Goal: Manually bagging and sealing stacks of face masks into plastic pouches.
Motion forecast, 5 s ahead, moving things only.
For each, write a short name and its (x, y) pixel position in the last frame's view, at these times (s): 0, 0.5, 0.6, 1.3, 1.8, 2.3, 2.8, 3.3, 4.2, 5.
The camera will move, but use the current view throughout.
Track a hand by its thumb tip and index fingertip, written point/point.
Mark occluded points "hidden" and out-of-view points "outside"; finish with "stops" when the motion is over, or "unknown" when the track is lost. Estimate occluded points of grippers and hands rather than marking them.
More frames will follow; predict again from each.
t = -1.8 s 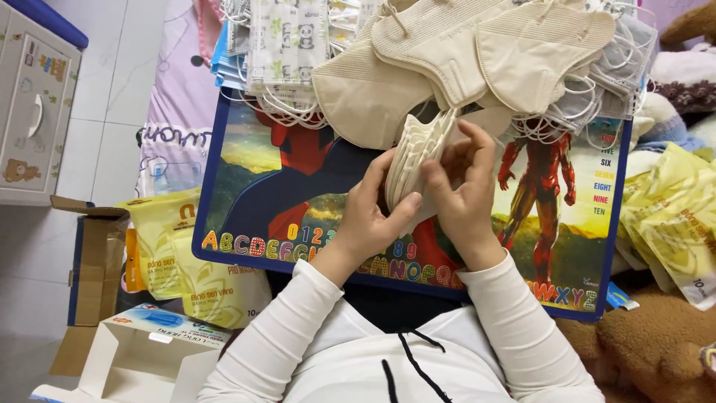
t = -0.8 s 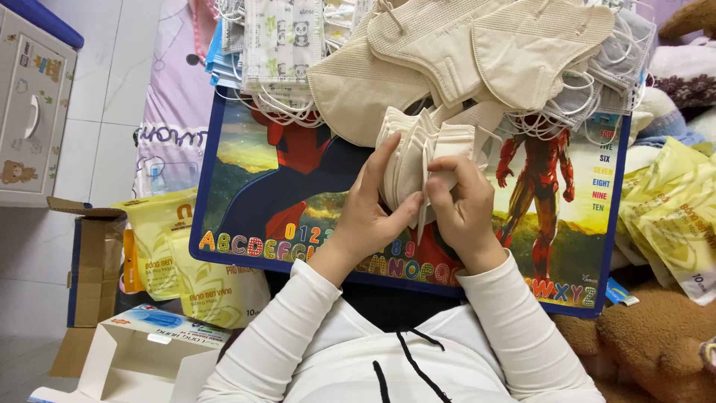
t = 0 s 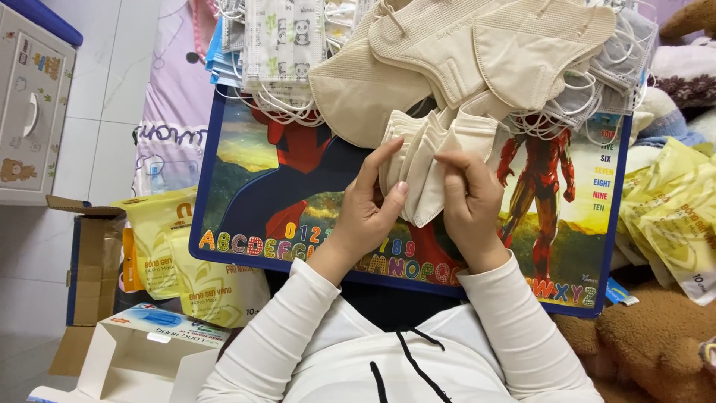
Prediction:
left hand: (403, 184)/(400, 137) (418, 195)/(407, 139) (422, 199)/(406, 140) (413, 197)/(405, 141) (427, 205)/(398, 134) (391, 185)/(398, 131) (411, 194)/(396, 131) (382, 179)/(392, 127) (392, 182)/(395, 132) (387, 184)/(388, 130)
right hand: (450, 166)/(436, 155) (410, 186)/(442, 162) (424, 176)/(447, 164) (423, 178)/(449, 149) (427, 180)/(435, 149) (452, 174)/(458, 133) (435, 175)/(453, 141) (439, 176)/(444, 139) (435, 175)/(455, 152) (438, 177)/(442, 138)

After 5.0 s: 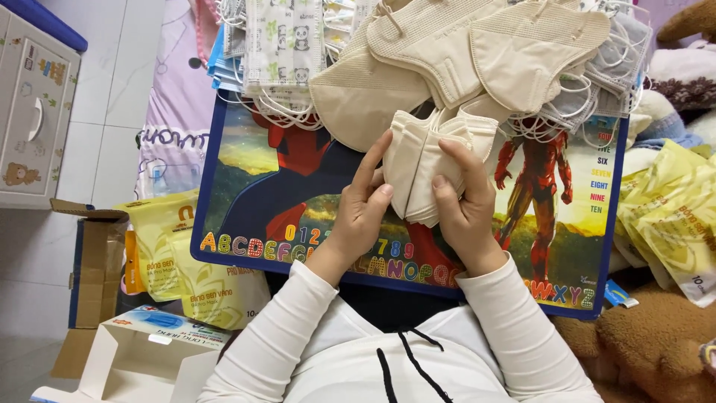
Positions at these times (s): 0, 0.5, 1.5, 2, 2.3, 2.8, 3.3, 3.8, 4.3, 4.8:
stack of beige folded face masks: (432, 161) (436, 161) (425, 162) (425, 166) (424, 164) (410, 141) (408, 136) stops
left hand: (385, 188)/(386, 134) (418, 194)/(392, 133) (373, 176)/(365, 149) (377, 163)/(378, 144) (366, 158)/(375, 145) (350, 147)/(376, 141) (344, 145)/(376, 144) stops
right hand: (436, 180)/(440, 142) (428, 179)/(453, 142) (472, 161)/(524, 122) (493, 178)/(497, 113) (462, 214)/(513, 157) (512, 145)/(494, 161) (397, 223)/(428, 141) (449, 163)/(447, 158) (464, 166)/(460, 193) (472, 164)/(467, 177)

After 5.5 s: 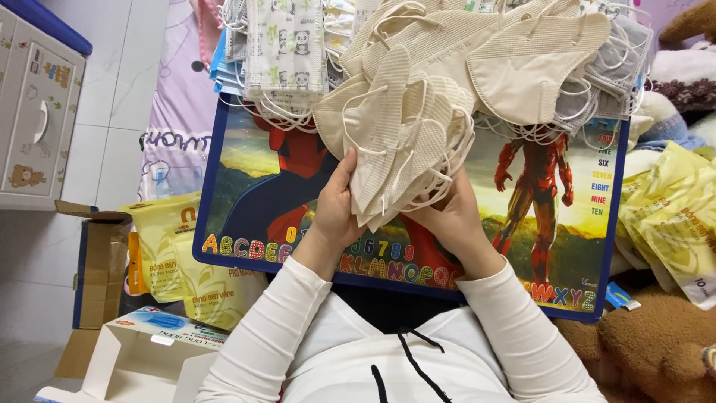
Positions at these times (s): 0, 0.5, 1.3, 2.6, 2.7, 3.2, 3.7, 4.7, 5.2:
right hand: (398, 210)/(425, 155) (410, 187)/(432, 155) (463, 160)/(450, 178) (474, 152)/(463, 158) (479, 154)/(469, 161) (466, 167)/(466, 184) (459, 176)/(464, 188) (481, 164)/(480, 189) (487, 161)/(478, 172)

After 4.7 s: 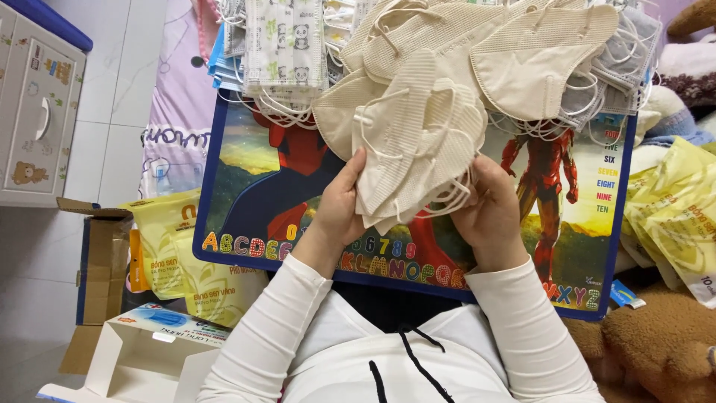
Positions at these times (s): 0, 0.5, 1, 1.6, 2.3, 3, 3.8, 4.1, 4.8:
right hand: (483, 161)/(482, 186) (489, 158)/(480, 169) (412, 193)/(441, 159) (487, 152)/(473, 157) (487, 158)/(478, 169) (401, 210)/(436, 154) (473, 158)/(463, 161) (459, 168)/(454, 168) (407, 202)/(446, 153)

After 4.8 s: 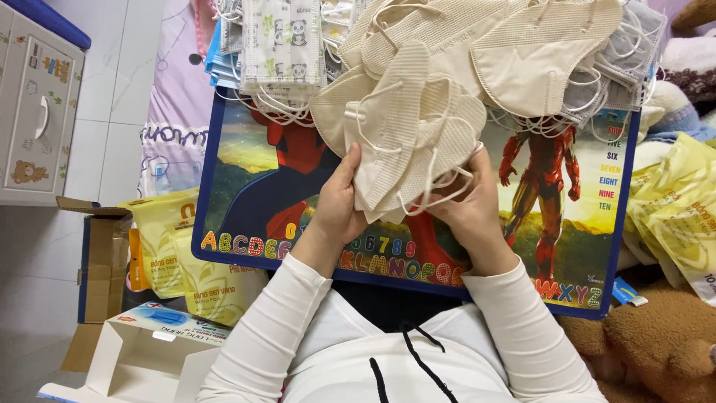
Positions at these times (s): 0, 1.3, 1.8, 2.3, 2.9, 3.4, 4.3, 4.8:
stack of beige folded face masks: (412, 133) (411, 136) (411, 135) (406, 132) (417, 137) (415, 135) (416, 139) (423, 156)
left hand: (349, 145)/(382, 139) (350, 144)/(382, 138) (351, 147)/(380, 140) (346, 144)/(377, 136) (356, 147)/(381, 140) (350, 146)/(379, 139) (368, 157)/(361, 131) (363, 158)/(368, 138)
right hand: (409, 200)/(448, 150) (458, 176)/(449, 164) (474, 159)/(472, 158) (403, 209)/(440, 160) (453, 162)/(462, 157) (499, 167)/(465, 161) (464, 167)/(469, 149) (496, 139)/(491, 170)

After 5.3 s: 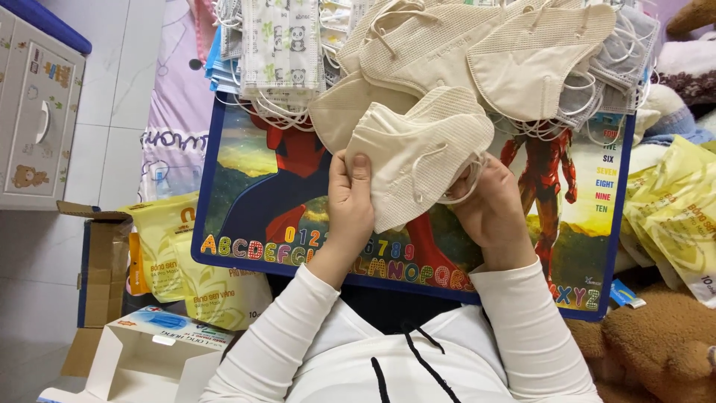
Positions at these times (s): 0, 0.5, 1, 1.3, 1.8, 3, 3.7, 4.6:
stack of beige folded face masks: (417, 157) (417, 157) (425, 160) (430, 165) (437, 179) (415, 189) (412, 180) (417, 188)
left hand: (360, 156)/(369, 158) (368, 163)/(357, 158) (385, 173)/(349, 146) (406, 186)/(391, 165) (422, 200)/(418, 162) (411, 215)/(403, 169) (409, 201)/(386, 147) (391, 189)/(391, 176)
right hand: (487, 170)/(463, 164) (414, 225)/(452, 157) (486, 162)/(482, 157) (493, 167)/(482, 155) (506, 150)/(477, 129) (409, 228)/(446, 136) (433, 198)/(434, 169) (435, 205)/(438, 167)

